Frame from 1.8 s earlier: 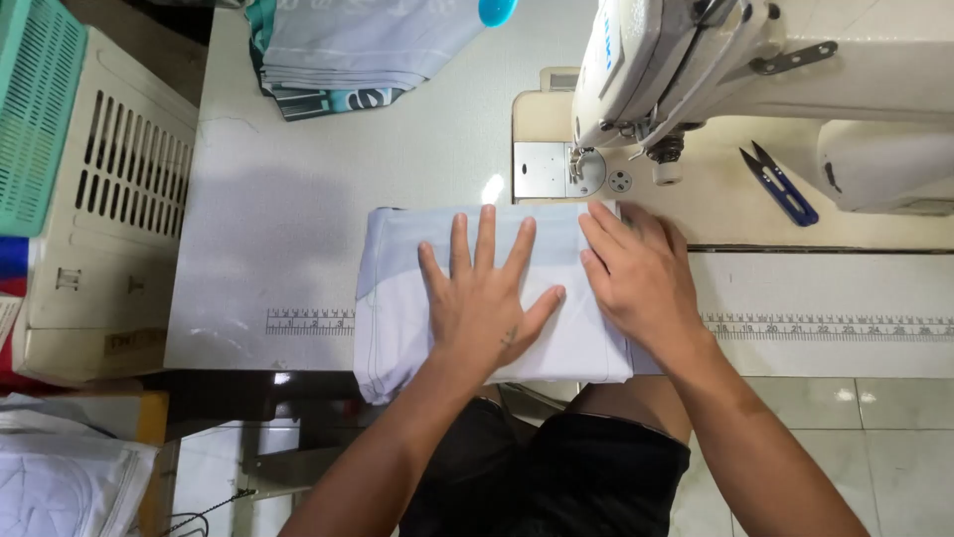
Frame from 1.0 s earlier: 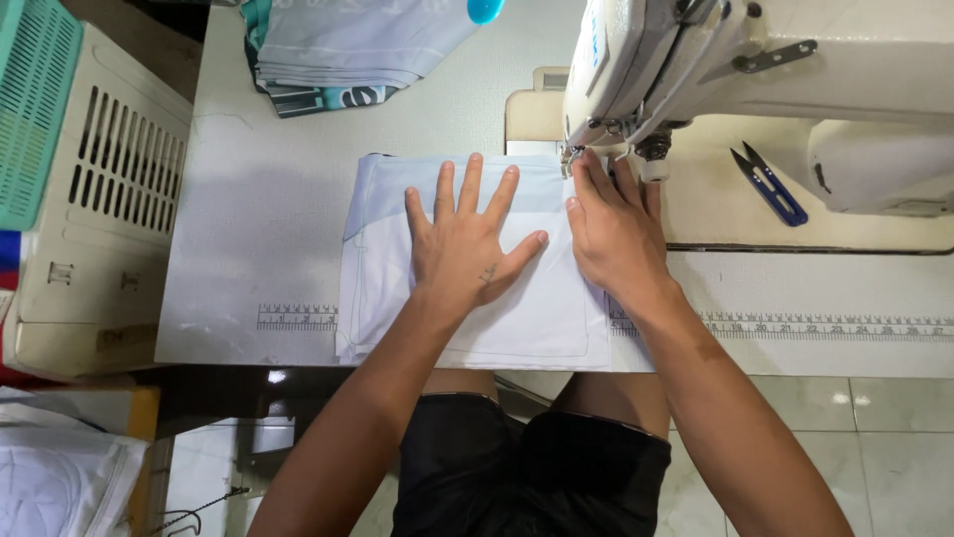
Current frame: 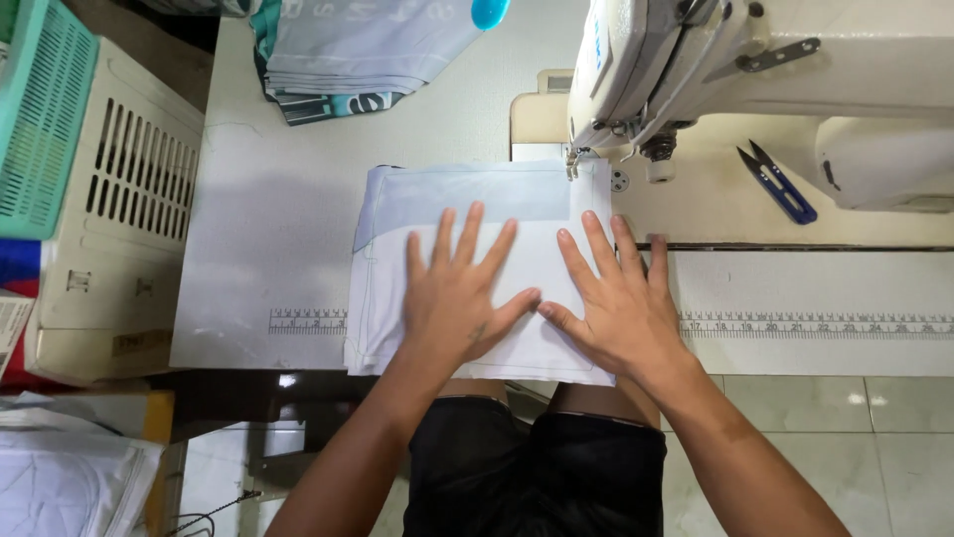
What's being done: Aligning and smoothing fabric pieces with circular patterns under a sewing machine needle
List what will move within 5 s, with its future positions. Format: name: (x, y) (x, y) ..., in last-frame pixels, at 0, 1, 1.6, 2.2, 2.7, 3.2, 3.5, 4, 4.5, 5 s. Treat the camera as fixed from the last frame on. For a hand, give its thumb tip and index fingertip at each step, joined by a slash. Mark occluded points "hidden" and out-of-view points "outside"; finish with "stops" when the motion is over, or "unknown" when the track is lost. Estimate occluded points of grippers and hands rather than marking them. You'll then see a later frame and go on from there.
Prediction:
white fabric square with pale blue band: (483, 272) (484, 261) (479, 213) (477, 170) (474, 154) (473, 212) (495, 246) (490, 231) (486, 199) (490, 166)
left hand: (540, 294)/(514, 226) (519, 295)/(482, 229) (518, 243)/(479, 182) (517, 192)/(473, 137) (510, 199)/(496, 139) (563, 309)/(521, 247) (591, 358)/(583, 325) (555, 316)/(522, 237) (557, 276)/(520, 199) (559, 232)/(520, 165)
right hand: (538, 303)/(560, 238) (537, 307)/(564, 240) (540, 301)/(570, 236) (560, 264)/(591, 212) (582, 225)/(601, 181) (588, 190)/(607, 150) (560, 274)/(554, 239) (552, 307)/(561, 257) (561, 282)/(571, 233) (574, 252)/(591, 203)

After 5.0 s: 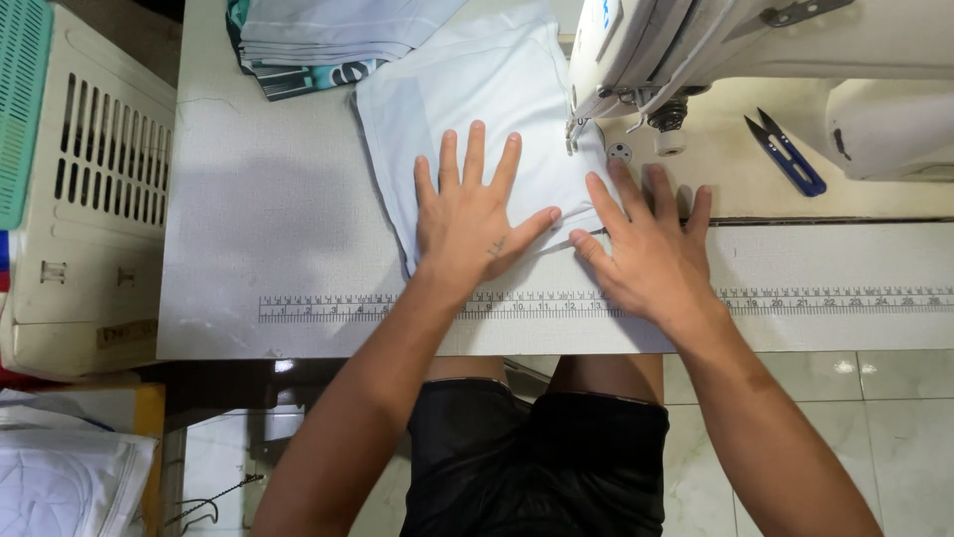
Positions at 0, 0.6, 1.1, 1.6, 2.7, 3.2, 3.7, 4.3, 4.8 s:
white fabric square with pale blue band: (483, 140) (473, 163) (482, 173) (482, 166) (468, 139) (466, 167) (488, 190) (491, 198) (488, 176)
left hand: (558, 210)/(516, 138) (598, 276)/(569, 209) (645, 319)/(604, 255) (535, 217)/(502, 151) (540, 198)/(497, 137) (560, 267)/(536, 203) (552, 251)/(543, 178) (565, 264)/(526, 192) (565, 248)/(523, 171)
right hand: (573, 230)/(590, 178) (578, 217)/(585, 171) (583, 193)/(581, 148) (576, 235)/(579, 188) (584, 222)/(591, 175) (598, 172)/(603, 147) (555, 241)/(565, 190) (581, 245)/(563, 197) (542, 266)/(564, 201)

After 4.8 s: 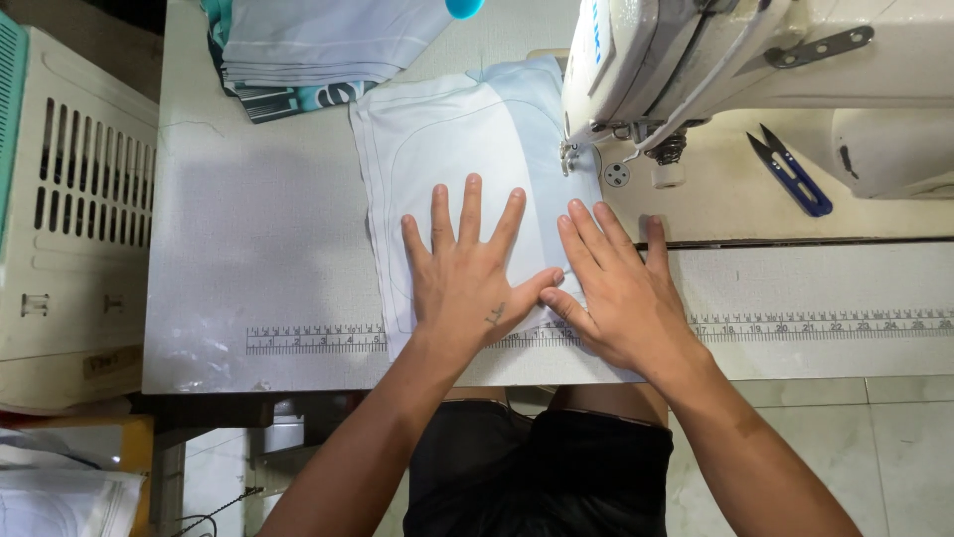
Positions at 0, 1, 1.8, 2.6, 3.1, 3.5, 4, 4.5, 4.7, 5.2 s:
white fabric square with pale blue band: (481, 201) (479, 169) (471, 215) (480, 212) (486, 210) (498, 202) (495, 187) (486, 171) (487, 180) (489, 183)
left hand: (563, 276)/(518, 195) (520, 217)/(503, 165) (596, 362)/(579, 295) (549, 278)/(507, 205) (560, 276)/(523, 205) (530, 255)/(524, 206) (542, 251)/(508, 180) (530, 231)/(501, 156) (549, 247)/(506, 178) (551, 261)/(541, 205)
right hand: (539, 293)/(561, 225) (542, 281)/(557, 226) (573, 245)/(581, 182) (561, 282)/(568, 224) (562, 264)/(581, 211) (551, 268)/(558, 217) (573, 256)/(570, 202) (567, 248)/(572, 198) (595, 217)/(593, 179) (552, 271)/(559, 220)

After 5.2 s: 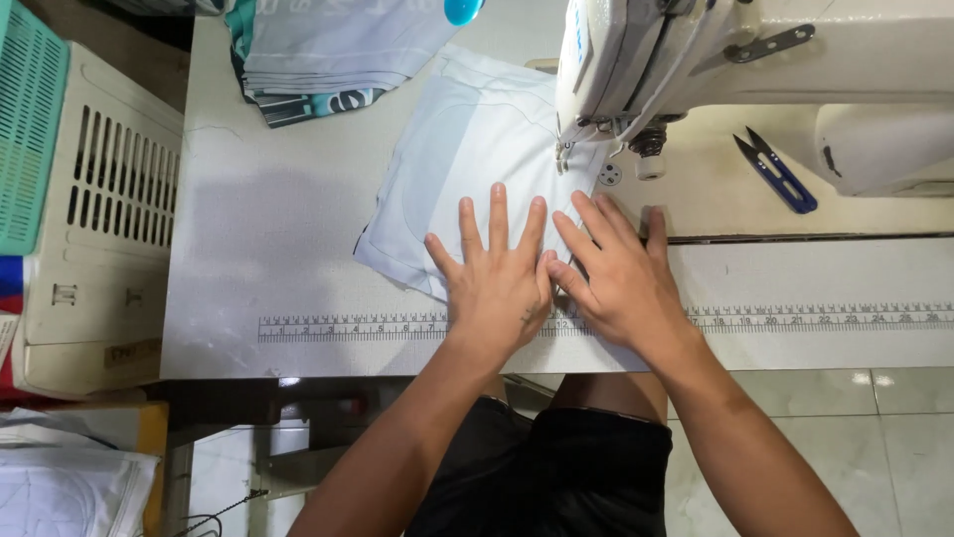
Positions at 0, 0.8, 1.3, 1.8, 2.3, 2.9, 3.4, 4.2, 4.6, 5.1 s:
left hand: (547, 255)/(538, 203) (514, 256)/(508, 204) (543, 259)/(520, 205) (560, 291)/(541, 234) (567, 320)/(549, 262) (623, 352)/(576, 282) (541, 242)/(527, 179) (547, 282)/(516, 217) (553, 319)/(521, 252) (556, 331)/(520, 259)
right hand: (549, 265)/(556, 218) (568, 286)/(566, 247) (537, 285)/(550, 223) (580, 249)/(577, 204) (585, 216)/(592, 187) (592, 182)/(602, 161) (569, 265)/(568, 217) (599, 213)/(601, 182) (547, 264)/(547, 216) (552, 258)/(560, 216)

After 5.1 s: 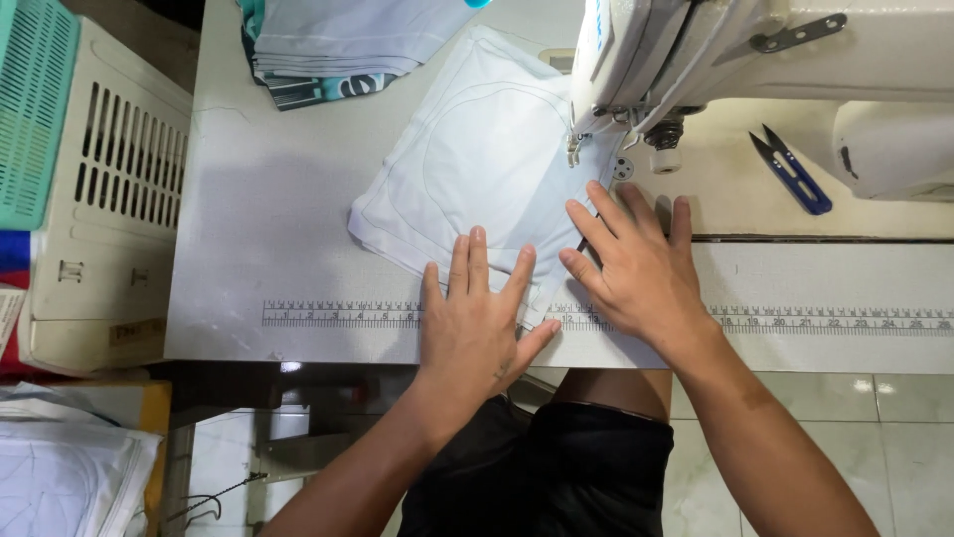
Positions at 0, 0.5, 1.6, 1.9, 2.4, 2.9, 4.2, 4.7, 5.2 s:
white fabric square with pale blue band: (495, 176) (503, 179) (495, 167) (498, 162) (500, 170) (504, 186) (509, 154) (503, 167) (511, 165)
left hand: (562, 324)/(529, 251) (596, 353)/(556, 289) (566, 254)/(543, 194) (567, 255)/(545, 195) (577, 289)/(553, 214) (533, 237)/(503, 176) (531, 197)/(520, 141) (565, 242)/(531, 189) (540, 201)/(539, 136)
right hand: (561, 251)/(571, 209) (530, 273)/(536, 222) (582, 257)/(587, 207) (585, 245)/(591, 197) (558, 251)/(577, 198) (584, 225)/(596, 180) (588, 219)/(598, 175) (567, 236)/(575, 180) (579, 228)/(590, 184)

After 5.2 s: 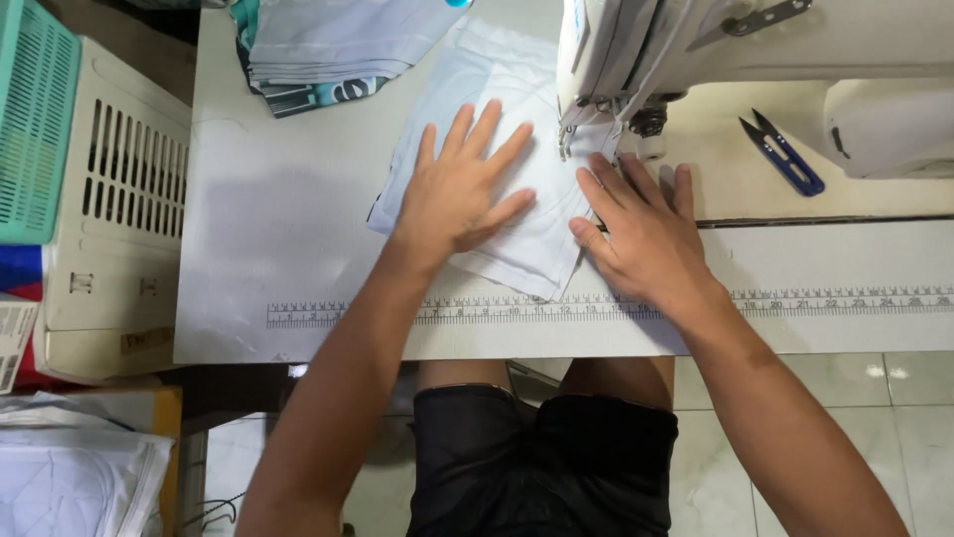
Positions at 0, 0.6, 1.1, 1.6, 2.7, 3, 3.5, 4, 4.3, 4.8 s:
white fabric square with pale blue band: (502, 158) (500, 163) (492, 154) (495, 163) (499, 182) (495, 168) (494, 165) (490, 156) (496, 161) (505, 161)
left hand: (533, 193)/(529, 128) (551, 213)/(519, 153) (566, 239)/(540, 185) (575, 285)/(560, 225) (563, 221)/(517, 167) (558, 238)/(523, 186) (553, 210)/(519, 160) (555, 205)/(517, 156) (575, 272)/(536, 210) (528, 180)/(523, 128)
right hand: (572, 217)/(582, 174) (556, 232)/(564, 175) (573, 228)/(583, 176) (553, 232)/(560, 190) (552, 248)/(568, 196) (578, 236)/(595, 185) (589, 197)/(603, 160) (568, 230)/(579, 180) (586, 196)/(592, 157) (557, 240)/(563, 195)

